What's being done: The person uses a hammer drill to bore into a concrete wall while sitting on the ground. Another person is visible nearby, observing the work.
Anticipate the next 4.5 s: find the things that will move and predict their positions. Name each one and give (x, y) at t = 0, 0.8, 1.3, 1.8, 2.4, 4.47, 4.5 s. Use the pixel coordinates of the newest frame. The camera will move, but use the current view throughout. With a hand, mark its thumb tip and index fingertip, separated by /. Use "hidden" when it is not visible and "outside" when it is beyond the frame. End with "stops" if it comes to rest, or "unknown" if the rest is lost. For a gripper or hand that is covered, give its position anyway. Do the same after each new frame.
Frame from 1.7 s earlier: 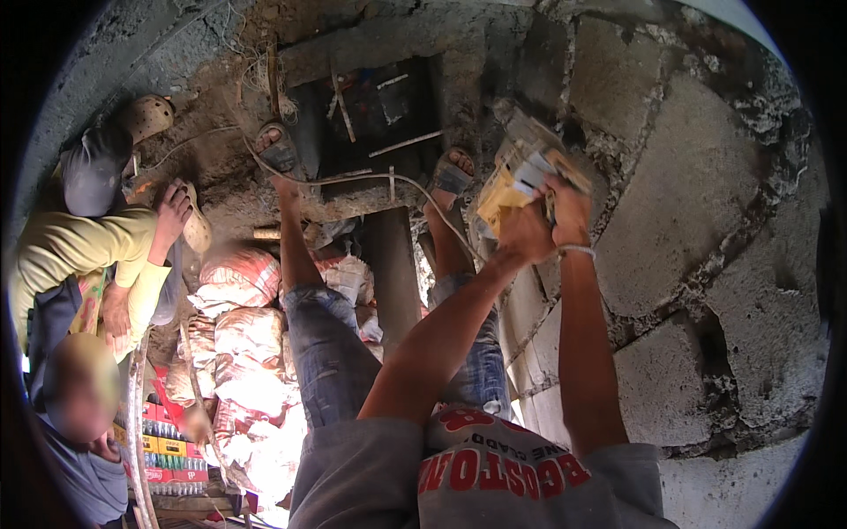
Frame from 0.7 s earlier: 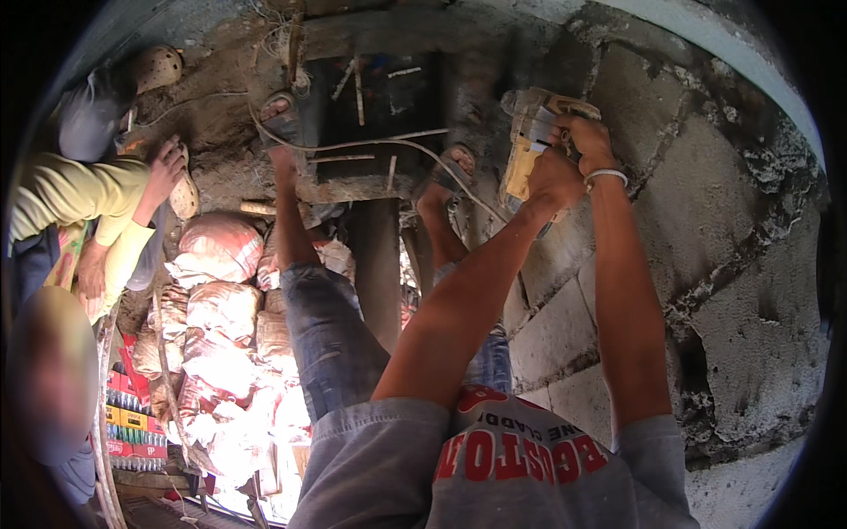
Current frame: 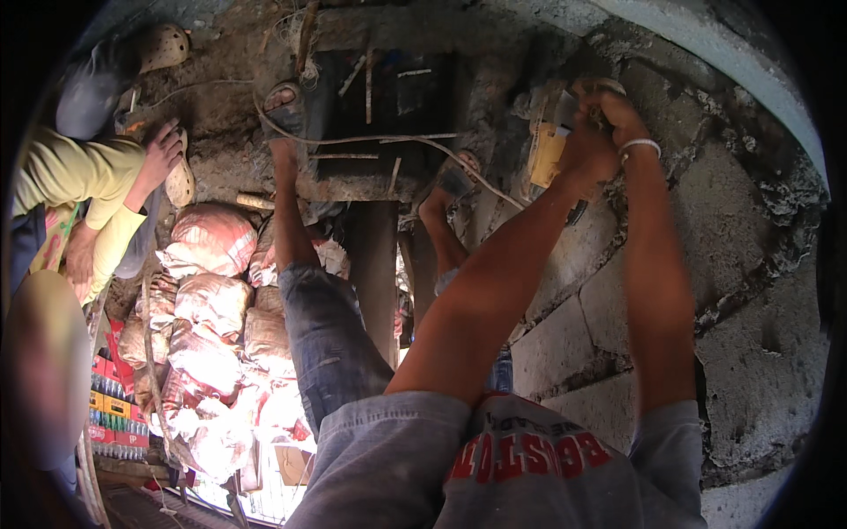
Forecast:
yellow corded hammer drill: (555, 132) (497, 240) (522, 233) (557, 193) (587, 153) (579, 121) (580, 122)
left hand: (616, 146)/(582, 110) (502, 296)/(494, 273) (517, 301)/(516, 272) (588, 264)/(568, 234) (646, 199)/(621, 190) (647, 143)/(601, 112) (644, 142)/(604, 118)
right hand: (579, 93)/(577, 101) (507, 265)/(517, 256) (537, 271)/(542, 262) (584, 206)/(583, 202) (613, 134)/(611, 142) (594, 92)/(599, 100) (595, 92)/(599, 100)

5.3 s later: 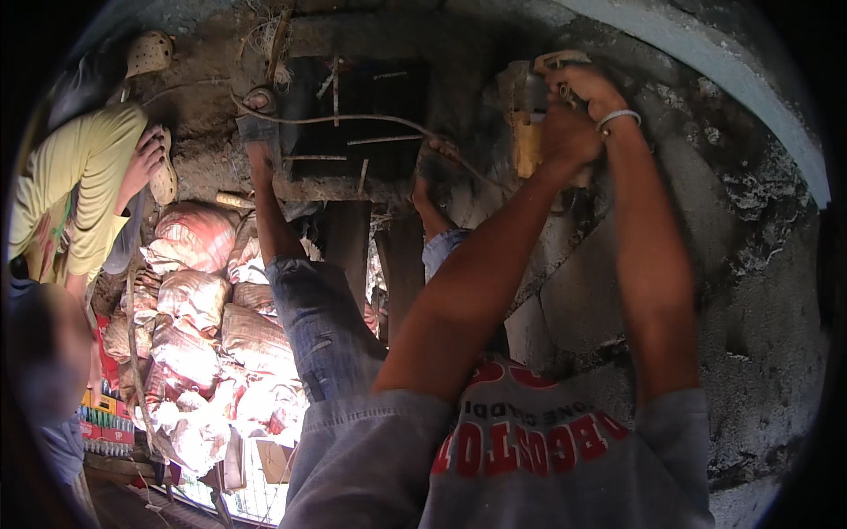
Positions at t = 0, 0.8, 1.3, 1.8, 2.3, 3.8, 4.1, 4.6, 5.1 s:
yellow corded hammer drill: (533, 112) (516, 165) (500, 235) (448, 203) (460, 202) (487, 205) (488, 201) (456, 154) (444, 237)
left hand: (604, 119)/(554, 101) (562, 199)/(545, 173) (509, 301)/(501, 270) (423, 277)/(436, 246) (438, 272)/(454, 239) (483, 270)/(480, 253) (483, 278)/(479, 254) (439, 211)/(434, 187) (427, 300)/(438, 278)
right hand: (549, 83)/(555, 89) (522, 158)/(525, 141) (503, 264)/(509, 256) (448, 243)/(458, 236) (475, 231)/(477, 231) (503, 234)/(503, 236) (498, 242)/(494, 240) (446, 166)/(465, 161) (445, 278)/(461, 263)

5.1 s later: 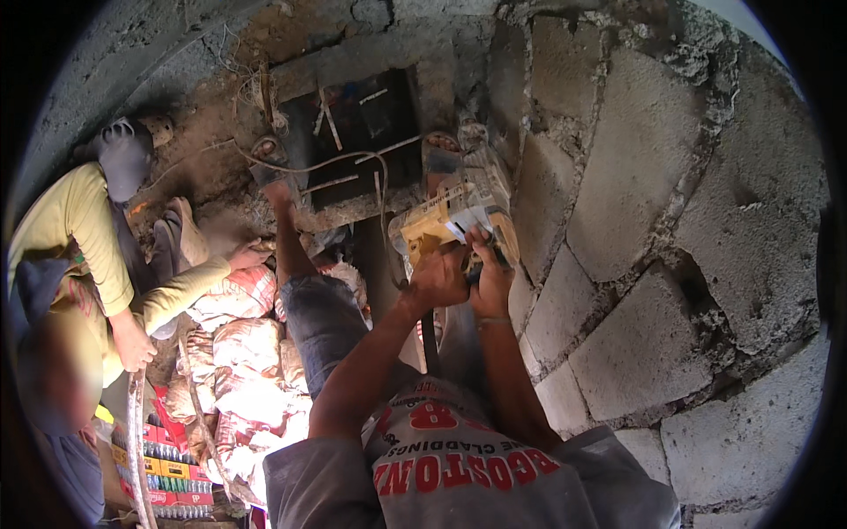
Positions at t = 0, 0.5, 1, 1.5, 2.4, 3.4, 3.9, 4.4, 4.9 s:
yellow corded hammer drill: (461, 212) (466, 181) (479, 178) (480, 171) (467, 194) (511, 162) (489, 155) (490, 153) (487, 138)
left hand: (463, 272)/(467, 249) (473, 226)/(474, 210) (492, 233)/(491, 222) (495, 217)/(492, 210) (483, 264)/(473, 237) (543, 223)/(527, 198) (517, 203)/(512, 185) (519, 195)/(510, 187) (525, 180)/(516, 177)
right hand: (473, 248)/(484, 232) (489, 190)/(492, 185) (510, 193)/(514, 191) (518, 183)/(516, 187) (480, 228)/(488, 214) (546, 171)/(548, 169) (522, 164)/(520, 164) (528, 157)/(523, 162) (529, 138)/(526, 142)

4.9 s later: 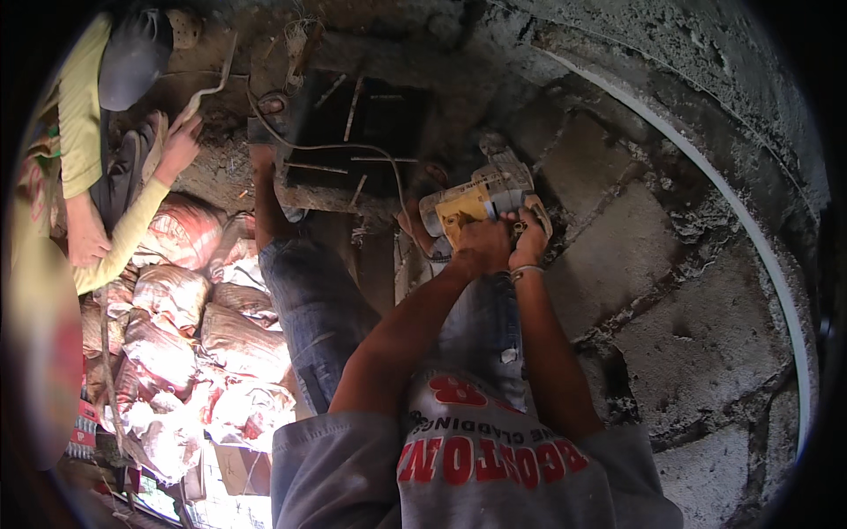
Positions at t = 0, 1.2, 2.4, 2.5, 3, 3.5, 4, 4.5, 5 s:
yellow corded hammer drill: (487, 193) (501, 190) (489, 197) (491, 193) (500, 187) (499, 171) (496, 192) (479, 205) (475, 214)
left hand: (505, 244)/(497, 237) (533, 233)/(520, 219) (512, 242)/(500, 227) (512, 239)/(501, 226) (531, 237)/(513, 215) (542, 201)/(525, 168) (513, 238)/(502, 213) (489, 246)/(485, 214) (466, 253)/(466, 231)
right hand: (522, 209)/(517, 211) (535, 188)/(533, 189) (517, 208)/(516, 210) (519, 204)/(518, 207) (530, 193)/(529, 196) (537, 153)/(532, 151) (513, 199)/(515, 192) (488, 220)/(501, 209) (480, 231)/(485, 223)

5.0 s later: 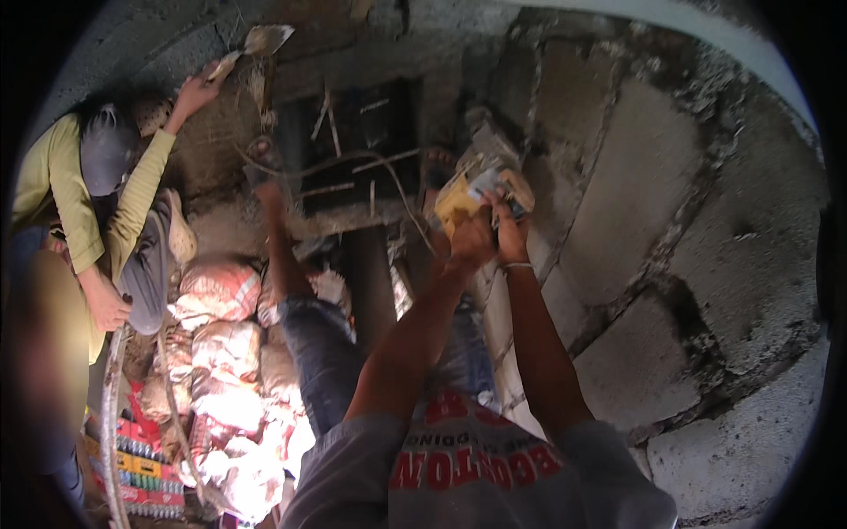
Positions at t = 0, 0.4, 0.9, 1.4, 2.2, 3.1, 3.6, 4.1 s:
yellow corded hammer drill: (482, 179) (488, 209) (511, 190) (536, 161) (475, 131) (511, 190) (518, 180) (513, 174)
left hand: (488, 221)/(480, 199) (498, 265)/(493, 234) (544, 251)/(521, 216) (584, 211)/(556, 183) (499, 166)/(479, 147) (542, 253)/(533, 220) (547, 235)/(541, 213) (546, 256)/(536, 218)
right hand: (491, 193)/(495, 184) (513, 232)/(515, 219) (542, 206)/(538, 192) (571, 146)/(566, 151) (483, 116)/(485, 108) (565, 202)/(549, 193) (569, 186)/(558, 183) (560, 182)/(557, 180)

